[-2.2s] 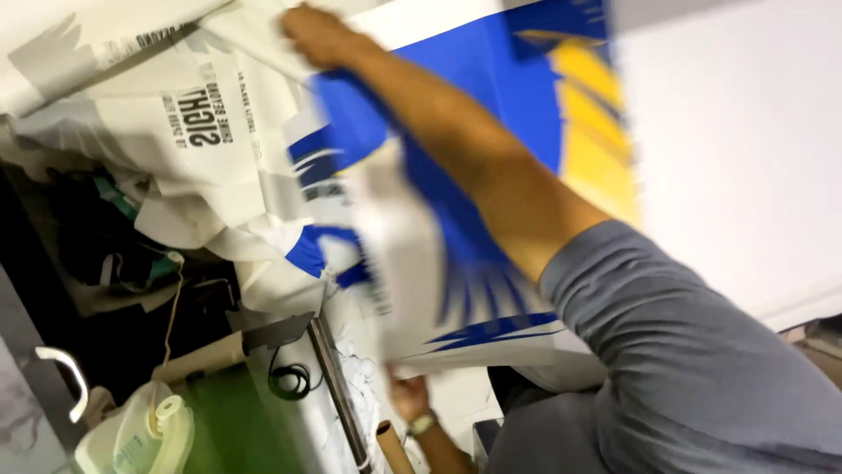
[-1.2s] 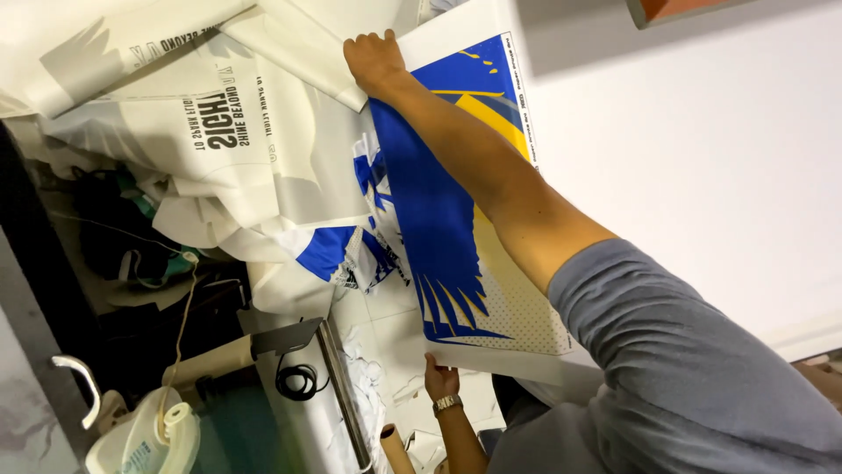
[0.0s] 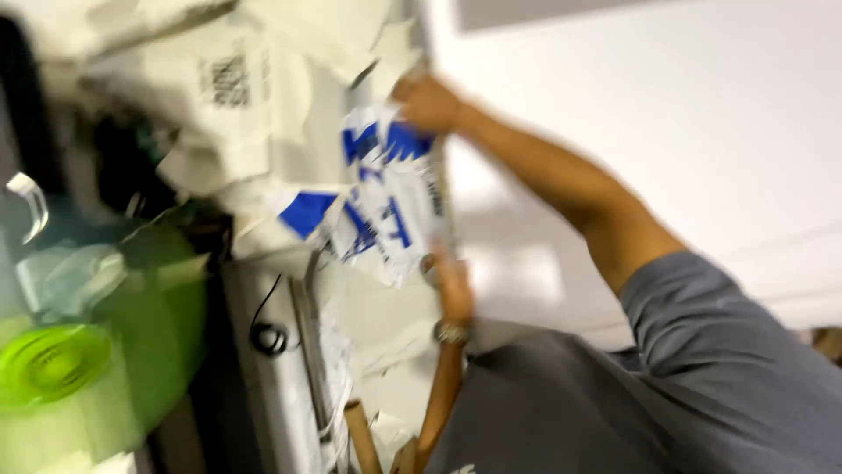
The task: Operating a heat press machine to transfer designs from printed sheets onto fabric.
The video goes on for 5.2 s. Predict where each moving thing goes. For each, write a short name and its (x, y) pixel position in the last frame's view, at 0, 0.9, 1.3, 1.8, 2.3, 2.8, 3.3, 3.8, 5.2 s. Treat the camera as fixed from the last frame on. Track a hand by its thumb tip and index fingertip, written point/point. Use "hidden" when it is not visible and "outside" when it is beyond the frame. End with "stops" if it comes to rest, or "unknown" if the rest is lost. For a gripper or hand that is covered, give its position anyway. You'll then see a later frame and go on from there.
blue, yellow and white printed fabric: (410, 142) hidden hidden hidden hidden (407, 197) stops
white cloth-covered sliding press bed: (645, 145) (749, 118) (781, 150) (829, 166) stops
left hand: (465, 259)/(439, 238) outside (835, 266)/(826, 266) (816, 275)/(809, 269) (735, 282)/(719, 277) (317, 451)/(312, 457) outside outside (395, 466)/(384, 432)
right hand: (401, 120)/(403, 113) outside outside outside (810, 324)/(800, 306) (604, 412)/(605, 406) unknown

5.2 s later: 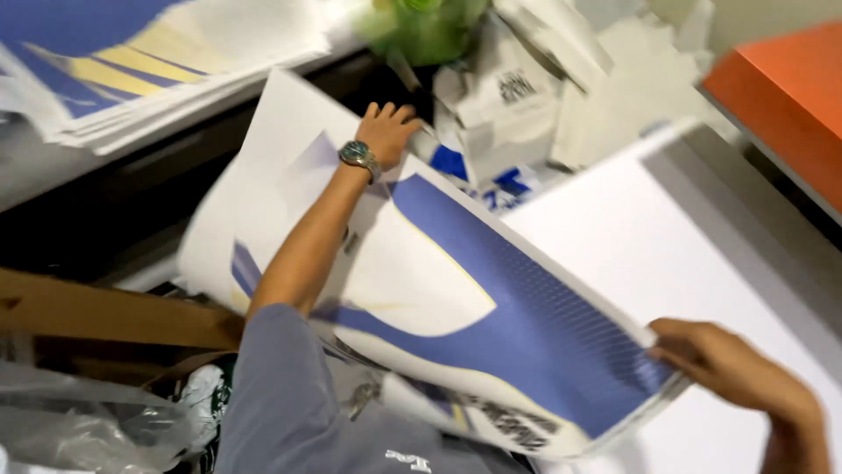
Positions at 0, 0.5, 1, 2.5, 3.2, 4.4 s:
transfer paper sheet with blue design: (421, 290) (706, 369) outside (633, 374) (669, 342) (654, 335)
left hand: (397, 147)/(420, 130) (614, 118)/(622, 118) (500, 377)/(517, 384) (593, 256)/(605, 232) (554, 220)/(549, 195) (521, 228)/(510, 206)
right hand: (647, 355)/(654, 361) outside unknown

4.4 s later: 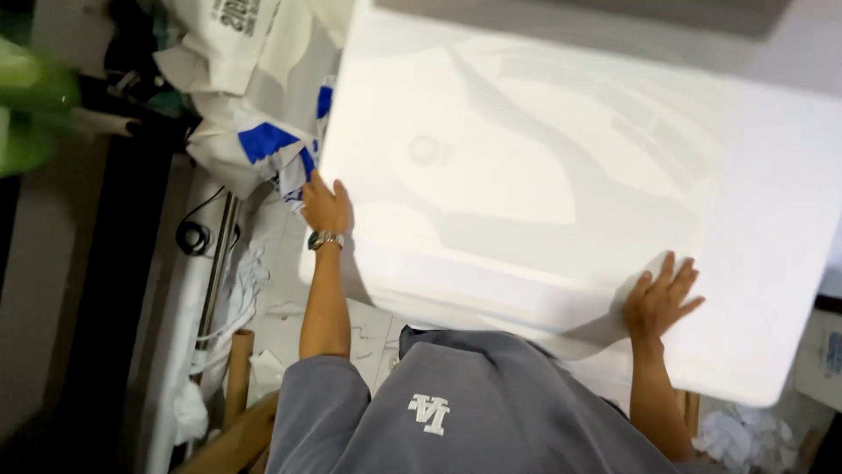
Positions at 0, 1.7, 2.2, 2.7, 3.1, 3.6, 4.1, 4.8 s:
transfer paper sheet with blue design: (520, 165) outside outside hidden hidden hidden hidden hidden
white cloth-covered sliding press bed: (572, 178) (572, 178) (565, 141) (560, 113) stops

